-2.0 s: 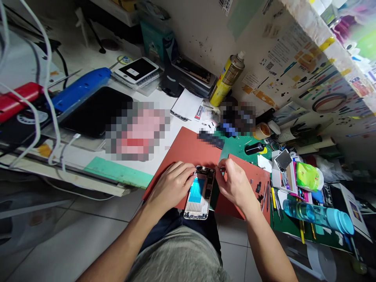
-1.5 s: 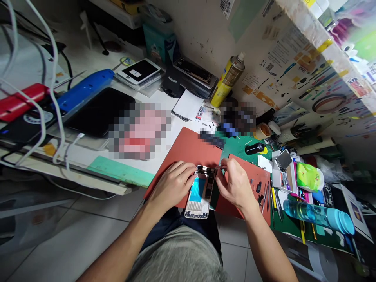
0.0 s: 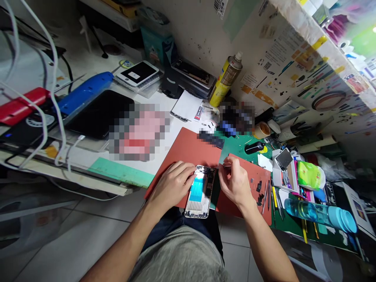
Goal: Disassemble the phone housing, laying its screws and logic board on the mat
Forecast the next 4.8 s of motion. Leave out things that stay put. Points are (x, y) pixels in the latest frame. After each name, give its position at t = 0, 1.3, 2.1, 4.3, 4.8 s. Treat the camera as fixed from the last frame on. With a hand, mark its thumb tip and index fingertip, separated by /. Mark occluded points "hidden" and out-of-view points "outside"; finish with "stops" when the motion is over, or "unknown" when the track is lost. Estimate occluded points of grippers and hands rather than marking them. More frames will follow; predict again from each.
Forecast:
silver screwdriver with red cap: (224, 166) (240, 208) (232, 214) hidden hidden
left hand: (194, 174)/(198, 172) (194, 172)/(197, 173) (253, 167)/(250, 168) unknown
right hand: (221, 167)/(222, 164) (245, 202)/(246, 205) (233, 201)/(236, 203) (269, 209)/(265, 212) (278, 214)/(268, 214)

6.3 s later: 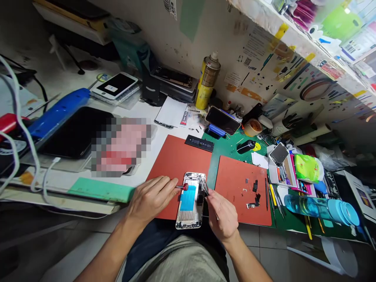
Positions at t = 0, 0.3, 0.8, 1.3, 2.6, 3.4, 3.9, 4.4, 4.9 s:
metal tweezers: (207, 192) (206, 191) (206, 190) (205, 190) (259, 177) hidden hidden hidden hidden
left hand: (177, 185)/(177, 183) (177, 185)/(177, 183) (177, 184)/(178, 182) (177, 184)/(178, 182) (171, 184)/(179, 185) (168, 184)/(178, 184) (172, 184)/(178, 183) stops
right hand: (212, 204)/(208, 197) (210, 204)/(207, 196) (210, 203)/(207, 196) (210, 204)/(207, 196) (264, 189)/(259, 182) unknown

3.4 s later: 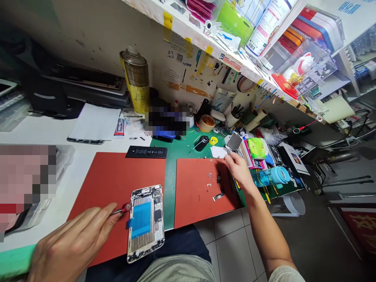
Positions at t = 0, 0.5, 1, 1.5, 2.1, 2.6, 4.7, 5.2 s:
left hand: (102, 218)/(119, 212) (108, 215)/(119, 211) (106, 216)/(118, 212) (109, 214)/(117, 210) (114, 213)/(119, 210) (115, 212)/(117, 209) unknown

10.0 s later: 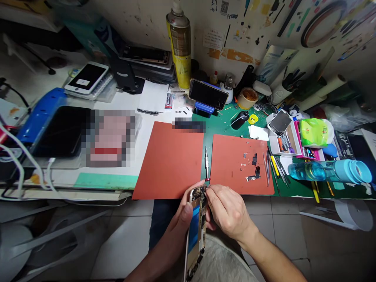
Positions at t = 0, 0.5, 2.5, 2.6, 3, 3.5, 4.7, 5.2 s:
opened phone housing with blue adhesive: (196, 231) (201, 234) hidden (198, 224) (198, 225) (196, 225) (199, 210) (191, 210)
small dark camera module: hidden hidden hidden hidden hidden hidden (219, 185) (254, 144)
right hand: (211, 202)/(204, 191) (211, 201)/(203, 190) (219, 200)/(211, 189) (216, 200)/(209, 188) (220, 191)/(208, 190) (221, 192)/(212, 187) (221, 199)/(218, 191) (260, 145)/(258, 150)

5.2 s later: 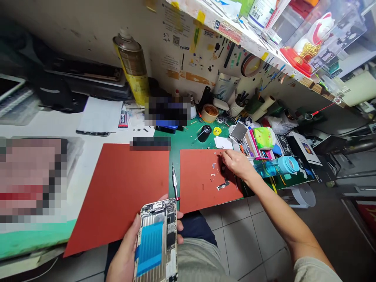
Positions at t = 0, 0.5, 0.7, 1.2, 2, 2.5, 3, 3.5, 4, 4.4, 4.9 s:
opened phone housing with blue adhesive: (157, 243) (152, 246) (150, 244) (153, 245) (156, 242) (154, 243) (150, 235) (150, 213) stops
silver screwdriver with red cap: (175, 181) (175, 181) (175, 181) (175, 181) (175, 181) (175, 181) (175, 181) (175, 181) (174, 182) (177, 181) (192, 178)
left hand: (150, 211)/(165, 195) (141, 208)/(165, 192) (138, 207)/(162, 192) (139, 210)/(167, 194) (142, 205)/(166, 189) (138, 208)/(163, 189) (132, 208)/(155, 194) (137, 229)/(126, 212) (136, 240)/(128, 221) (141, 248)/(145, 227) (131, 247)/(150, 227)
right hand: (226, 155)/(226, 159) (228, 157)/(226, 159) (223, 171)/(221, 170) (175, 247)/(173, 266) (176, 245)/(173, 266) (174, 244)/(168, 262) (169, 237)/(162, 256) (162, 213)/(166, 233) (176, 193)/(180, 200) (183, 186)/(183, 187) (190, 177)/(194, 174)

